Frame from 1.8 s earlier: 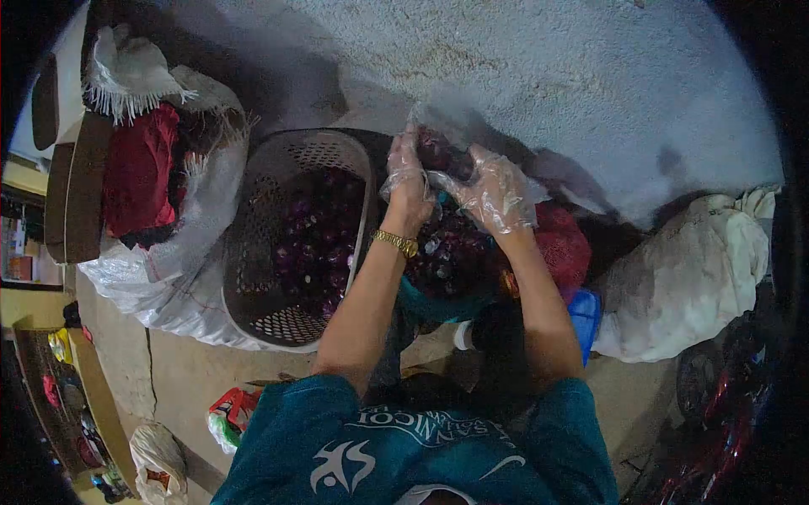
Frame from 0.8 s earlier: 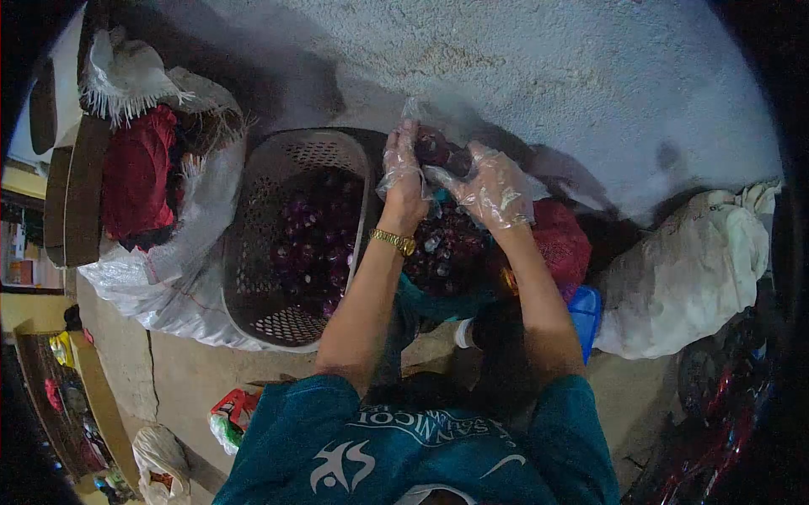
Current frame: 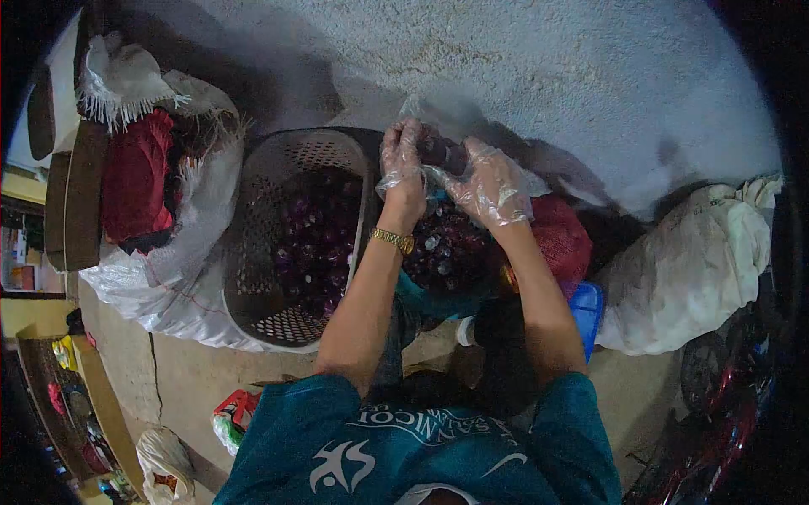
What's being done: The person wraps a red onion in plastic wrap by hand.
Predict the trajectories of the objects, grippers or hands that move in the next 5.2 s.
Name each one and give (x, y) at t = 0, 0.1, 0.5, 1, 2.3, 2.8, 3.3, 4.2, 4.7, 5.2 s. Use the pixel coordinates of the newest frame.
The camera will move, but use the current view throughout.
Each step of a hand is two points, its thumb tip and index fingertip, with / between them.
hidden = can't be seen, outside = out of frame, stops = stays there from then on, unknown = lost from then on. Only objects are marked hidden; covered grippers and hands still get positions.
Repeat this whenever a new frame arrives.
red onion: (432, 145) (433, 145) (432, 145) (429, 143) (414, 147) (404, 140) (427, 144) (431, 146) (435, 149) (437, 151)
left hand: (412, 125)/(417, 125) (411, 125)/(414, 126) (414, 125)/(418, 125) (405, 124)/(410, 124) (367, 135)/(425, 131) (352, 132)/(412, 123) (383, 113)/(426, 117) (384, 112)/(435, 120) (386, 112)/(436, 125) (391, 112)/(441, 127)
right hand: (437, 173)/(467, 147) (439, 174)/(469, 148) (434, 173)/(468, 151) (435, 169)/(469, 155) (420, 173)/(454, 156) (429, 174)/(467, 155) (436, 173)/(470, 135) (444, 163)/(469, 161) (437, 180)/(468, 148) (443, 175)/(474, 152)

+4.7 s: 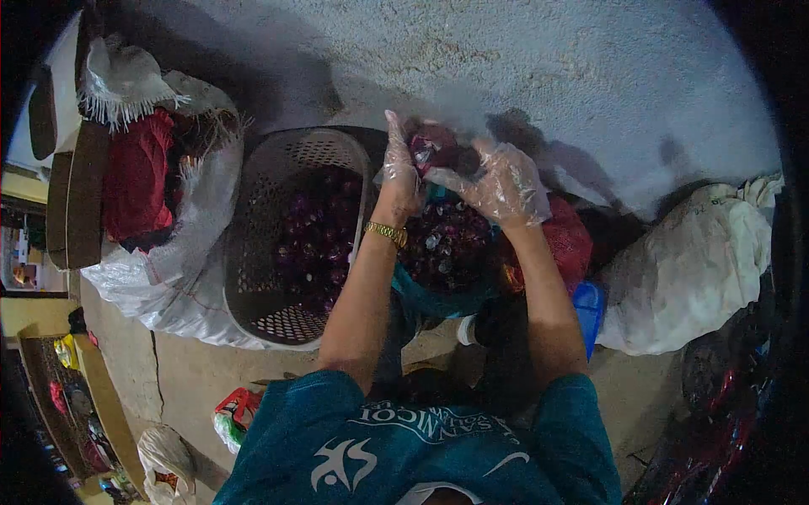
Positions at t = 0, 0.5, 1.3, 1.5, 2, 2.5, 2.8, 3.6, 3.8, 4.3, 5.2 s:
red onion: (432, 148) (434, 149) (431, 159) (420, 154) (416, 154) (443, 167) (442, 167) (426, 152) (426, 152) (447, 161) (442, 157)
left hand: (384, 111)/(434, 123) (388, 110)/(439, 126) (391, 114)/(441, 129) (379, 116)/(432, 128) (373, 123)/(425, 131) (402, 125)/(454, 142) (403, 124)/(452, 141) (394, 118)/(427, 125) (403, 122)/(424, 123) (430, 127)/(448, 135) (421, 120)/(449, 133)
right hand: (435, 178)/(466, 146) (440, 173)/(472, 151) (445, 208)/(466, 192) (440, 226)/(470, 211) (440, 217)/(478, 199) (444, 197)/(471, 163) (443, 194)/(477, 180) (452, 215)/(479, 204) (454, 218)/(478, 192) (444, 192)/(471, 162) (444, 190)/(467, 161)

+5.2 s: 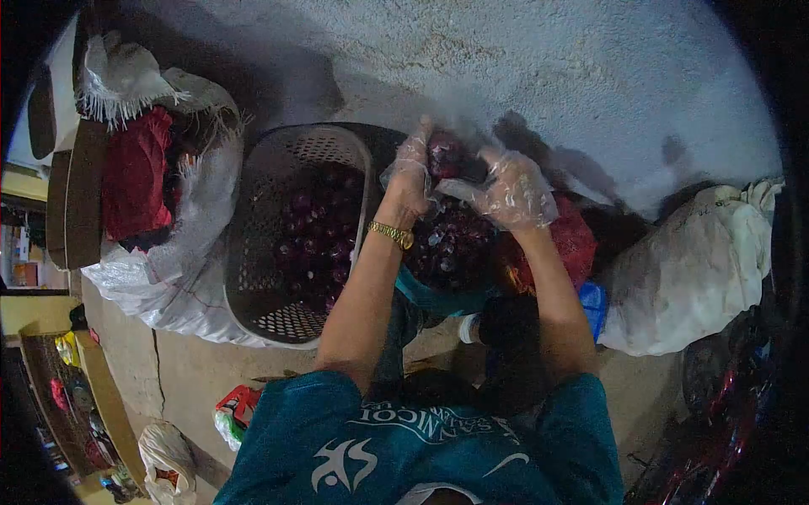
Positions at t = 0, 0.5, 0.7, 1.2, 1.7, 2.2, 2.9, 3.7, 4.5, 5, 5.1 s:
red onion: (446, 155) (448, 152) (448, 155) (449, 159) (450, 159) (428, 150) (444, 157) (451, 167) (457, 170) stops
left hand: (425, 117)/(453, 131) (426, 119)/(450, 132) (425, 118)/(451, 132) (423, 118)/(454, 131) (430, 123)/(454, 134) (403, 117)/(431, 125) (418, 118)/(449, 133) (446, 139)/(457, 138) (451, 135)/(466, 145) stops
right hand: (448, 189)/(472, 159) (450, 175)/(480, 166) (450, 186)/(475, 174) (454, 198)/(489, 156) (454, 185)/(480, 166) (449, 225)/(474, 210) (445, 194)/(479, 167) (462, 197)/(474, 180) (458, 196)/(479, 177) stops

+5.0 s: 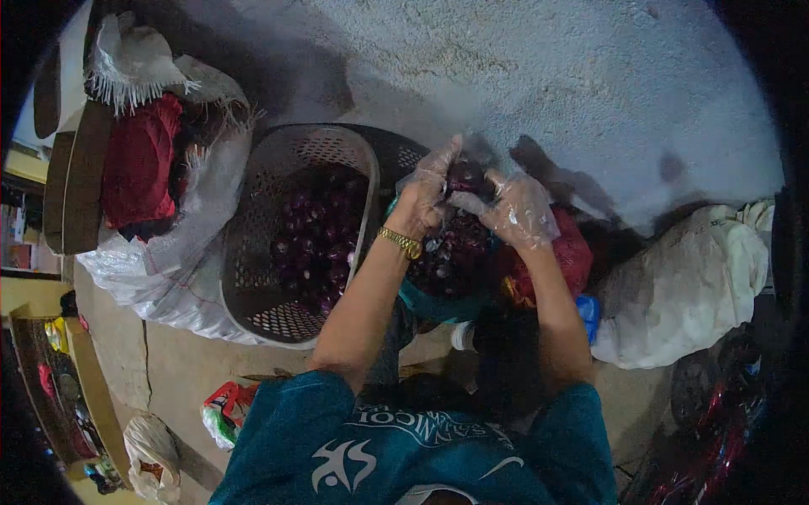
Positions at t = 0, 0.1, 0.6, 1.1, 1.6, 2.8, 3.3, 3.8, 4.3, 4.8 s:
red onion: (465, 175) (464, 177) (466, 179) (466, 183) (468, 181) (466, 175) (421, 149) (449, 162) (460, 169) (462, 174)
left hand: (457, 138)/(474, 148) (456, 141)/(472, 150) (462, 142)/(480, 154) (457, 142)/(475, 157) (461, 140)/(479, 161) (461, 141)/(473, 148) (392, 119)/(422, 122) (425, 126)/(451, 136) (435, 131)/(463, 145) (460, 142)/(469, 145)
right hand: (457, 202)/(485, 184) (460, 204)/(489, 185) (460, 206)/(484, 182) (459, 205)/(484, 185) (461, 207)/(500, 189) (470, 199)/(486, 177) (444, 222)/(475, 209) (453, 200)/(488, 175) (454, 195)/(484, 177) (464, 192)/(484, 186)

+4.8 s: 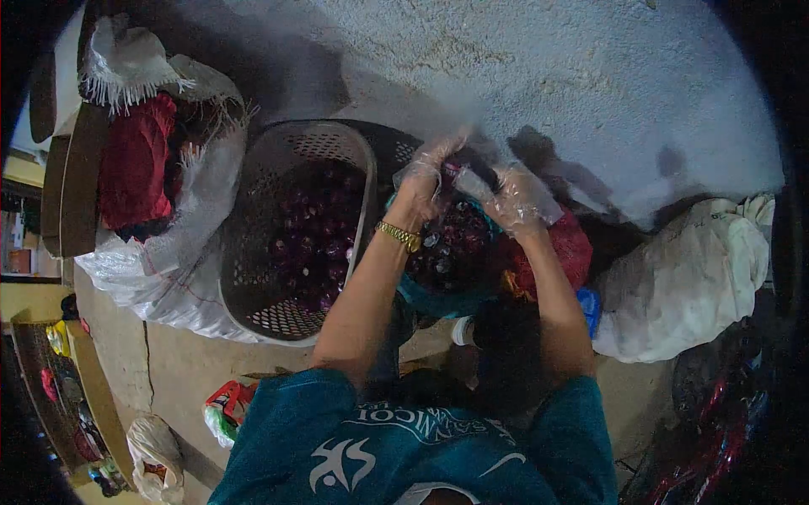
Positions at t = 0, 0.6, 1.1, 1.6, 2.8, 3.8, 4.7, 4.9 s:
red onion: (460, 168) (448, 166) (418, 153) (431, 152) (460, 163) (432, 156) (457, 164) (458, 164)
left hand: (458, 135)/(467, 138) (443, 141)/(452, 140) (400, 130)/(417, 125) (410, 128)/(431, 125) (455, 132)/(469, 136) (412, 125)/(428, 127) (444, 138)/(458, 139) (443, 136)/(459, 137)
right hand: (462, 186)/(483, 179) (450, 214)/(471, 194) (447, 234)/(467, 208) (446, 223)/(479, 206) (475, 181)/(489, 171) (460, 193)/(488, 186) (452, 193)/(488, 166) (451, 195)/(479, 167)

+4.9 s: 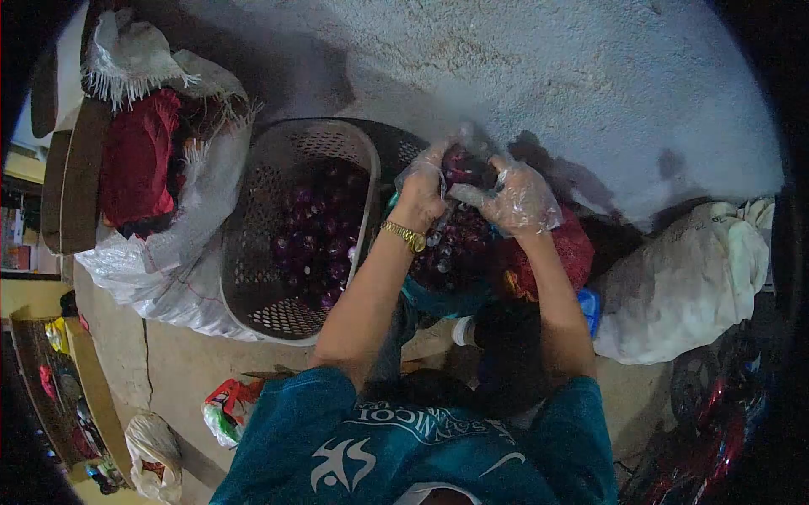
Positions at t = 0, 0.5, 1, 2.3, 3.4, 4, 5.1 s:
red onion: (463, 164) (468, 165) (470, 168) (471, 178) (450, 161) (447, 156) (469, 162)
left hand: (448, 136)/(464, 137) (459, 135)/(473, 142) (468, 134)/(475, 146) (462, 135)/(480, 145) (434, 124)/(456, 137) (424, 123)/(457, 133) (452, 128)/(471, 138)
right hand: (456, 195)/(483, 167) (459, 191)/(488, 165) (463, 194)/(498, 167) (465, 208)/(500, 175) (457, 231)/(479, 203) (463, 203)/(486, 179) (462, 184)/(500, 157)

